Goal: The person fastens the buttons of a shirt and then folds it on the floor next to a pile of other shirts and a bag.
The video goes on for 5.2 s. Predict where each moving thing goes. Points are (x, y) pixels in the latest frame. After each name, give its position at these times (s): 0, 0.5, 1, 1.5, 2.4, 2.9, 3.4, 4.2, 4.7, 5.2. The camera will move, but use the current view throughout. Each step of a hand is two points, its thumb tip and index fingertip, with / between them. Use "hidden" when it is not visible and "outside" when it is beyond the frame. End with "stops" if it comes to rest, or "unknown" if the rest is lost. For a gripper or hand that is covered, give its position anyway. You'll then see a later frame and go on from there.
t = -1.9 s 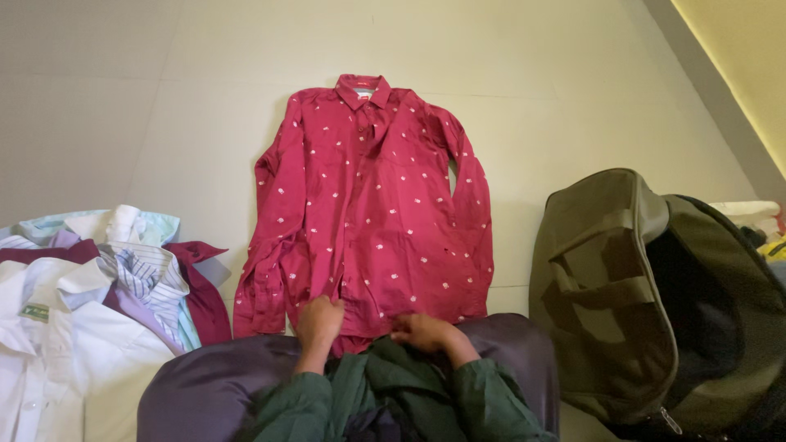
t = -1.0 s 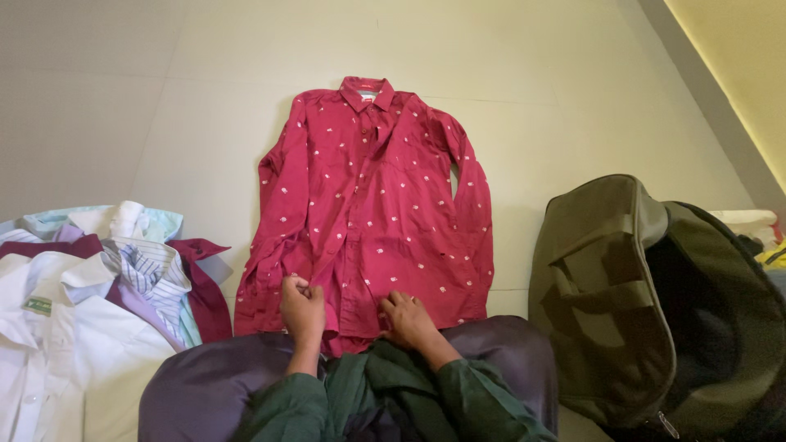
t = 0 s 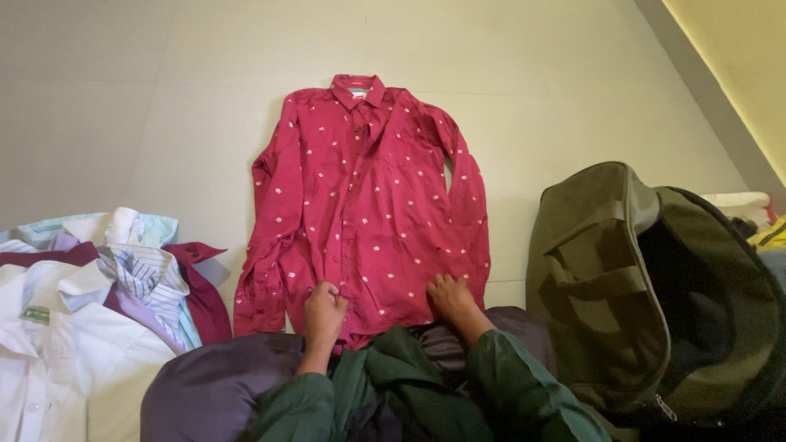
left hand: (341, 296)/(335, 292) (345, 300)/(338, 295) (354, 308)/(347, 298) (354, 312)/(352, 318) (358, 301)/(358, 297) (359, 304)/(360, 297) (366, 301)/(363, 296) (374, 292)/(373, 289) stops
right hand: (437, 296)/(437, 287) (496, 292)/(492, 286) (405, 300)/(407, 297) (391, 303)/(391, 299) (382, 293)/(390, 290) (383, 295)/(391, 287) (391, 293)/(393, 286) (387, 294)/(382, 291) (387, 286)/(380, 292) (378, 295)/(378, 295)

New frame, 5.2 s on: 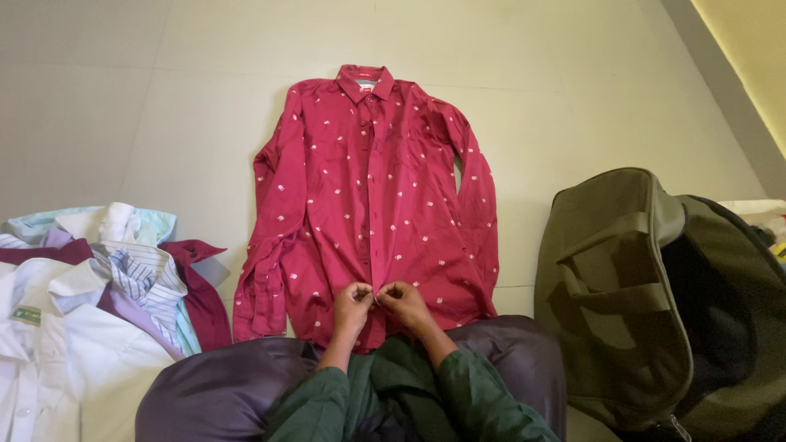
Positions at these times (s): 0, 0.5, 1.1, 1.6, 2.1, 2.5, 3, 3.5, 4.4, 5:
left hand: (373, 290)/(374, 288) (374, 288)/(371, 291) (375, 287)/(371, 292) (374, 286)/(369, 290) (375, 286)/(371, 289) (377, 299)/(371, 297) (359, 269)/(361, 261) (360, 267)/(357, 263) (356, 268)/(352, 266) (362, 265)/(359, 263)
right hand: (380, 295)/(380, 294) (376, 297)/(380, 296) (378, 299)/(380, 294) (380, 292)/(380, 293) (384, 288)/(382, 292) (394, 283)/(392, 279) (380, 265)/(378, 261) (364, 266)/(377, 261) (365, 275)/(374, 264) (379, 269)/(381, 261)

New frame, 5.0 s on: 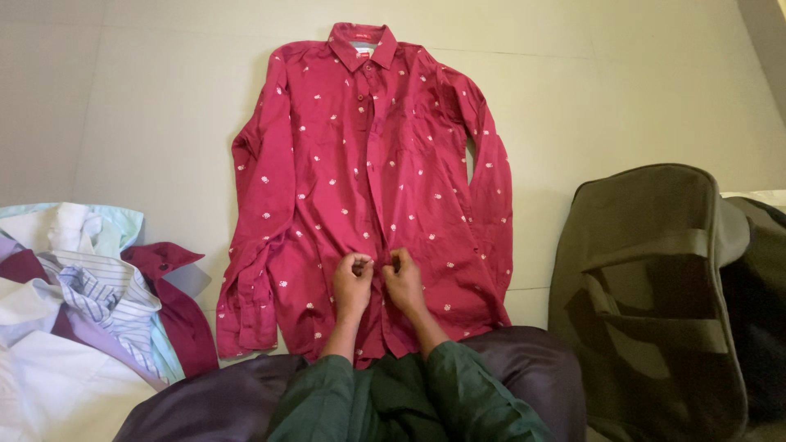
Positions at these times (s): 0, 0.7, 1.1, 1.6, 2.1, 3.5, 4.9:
left hand: (370, 261)/(367, 259) (375, 258)/(373, 255) (375, 257)/(373, 255) (373, 256)/(371, 252) (375, 258)/(375, 253) (375, 254)/(373, 255) (342, 255)/(337, 246)
right hand: (388, 266)/(391, 257) (383, 260)/(385, 255) (383, 258)/(381, 256) (386, 255)/(382, 257) (383, 257)/(383, 257) (380, 258)/(383, 256) (424, 241)/(429, 231)

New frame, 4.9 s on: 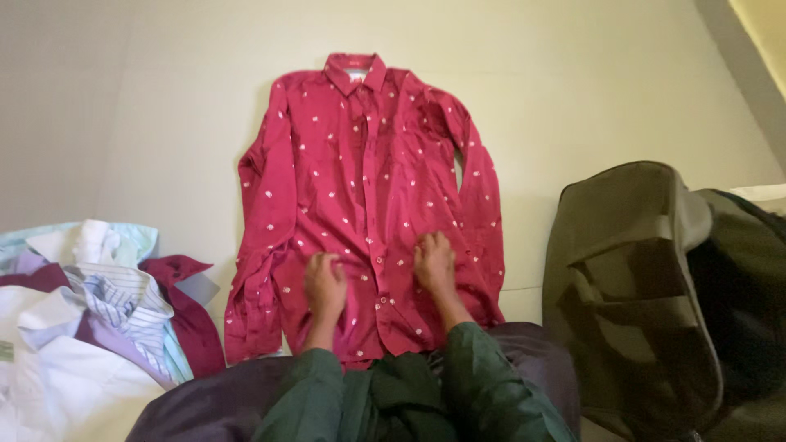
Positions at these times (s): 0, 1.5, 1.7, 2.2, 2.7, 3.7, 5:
red patterned long-sleeve shirt: (371, 211) (376, 239) (373, 241) (378, 260) stops
left hand: (339, 268)/(334, 259) (356, 328)/(357, 301) (353, 324)/(362, 307) (361, 368)/(364, 365) (359, 285)/(359, 278) (359, 269)/(355, 266) (371, 264)/(370, 262)
right hand: (417, 249)/(421, 241) (401, 310)/(409, 289) (407, 304)/(412, 300) (423, 349)/(424, 339) (384, 280)/(387, 277) (368, 284)/(381, 269) (390, 265)/(388, 261)

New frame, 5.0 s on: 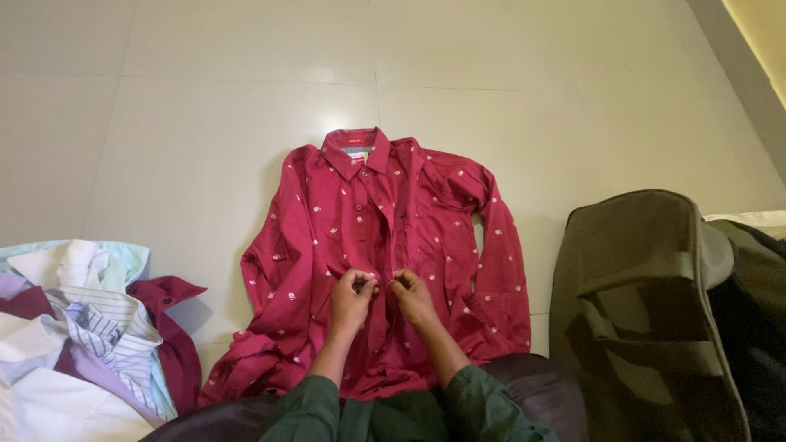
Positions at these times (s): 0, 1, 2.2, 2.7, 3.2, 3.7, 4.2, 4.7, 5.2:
red patterned long-sleeve shirt: (379, 275) (380, 277) (380, 275) (379, 278) (380, 275) (380, 275) (379, 275) (379, 275) (383, 295)
left hand: (373, 281)/(372, 279) (376, 282)/(375, 279) (382, 277)/(377, 277) (372, 278)/(374, 279) (377, 275)/(377, 276) (375, 275)/(374, 276) (377, 277)/(375, 276) (353, 289)/(341, 263) (362, 328)/(344, 295)
right hand: (391, 282)/(390, 277) (389, 280)/(383, 284) (383, 282)/(386, 277) (378, 286)/(381, 282) (386, 280)/(389, 279) (381, 281)/(387, 278) (388, 276)/(386, 275) (406, 275)/(419, 248) (418, 307)/(433, 277)

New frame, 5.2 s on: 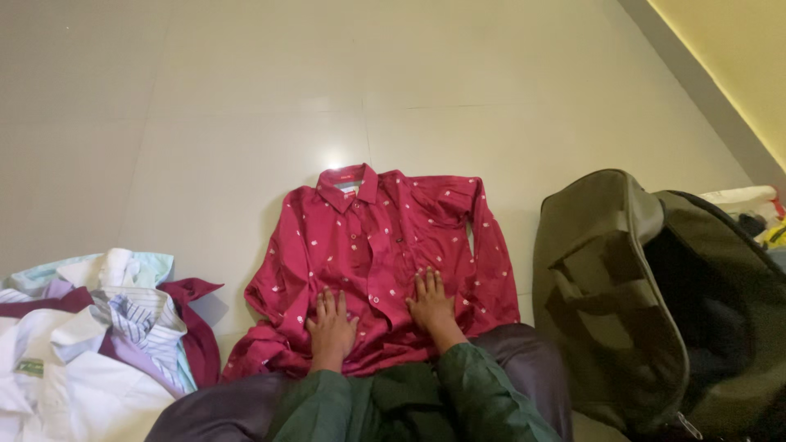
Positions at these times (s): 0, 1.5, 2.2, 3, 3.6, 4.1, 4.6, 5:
red patterned long-sleeve shirt: (375, 290) (370, 299) stops
left hand: (356, 318)/(339, 290) (358, 274)/(354, 262) (360, 269)/(356, 267) (365, 264)/(365, 263) (365, 264)/(365, 263) (364, 266)/(365, 263) stops
right hand: (407, 299)/(419, 272) (366, 273)/(378, 259) (381, 264)/(382, 263) (376, 268)/(372, 265) (374, 268)/(371, 264) (379, 265)/(372, 267) (367, 269)/(369, 266) (366, 268)/(370, 267)

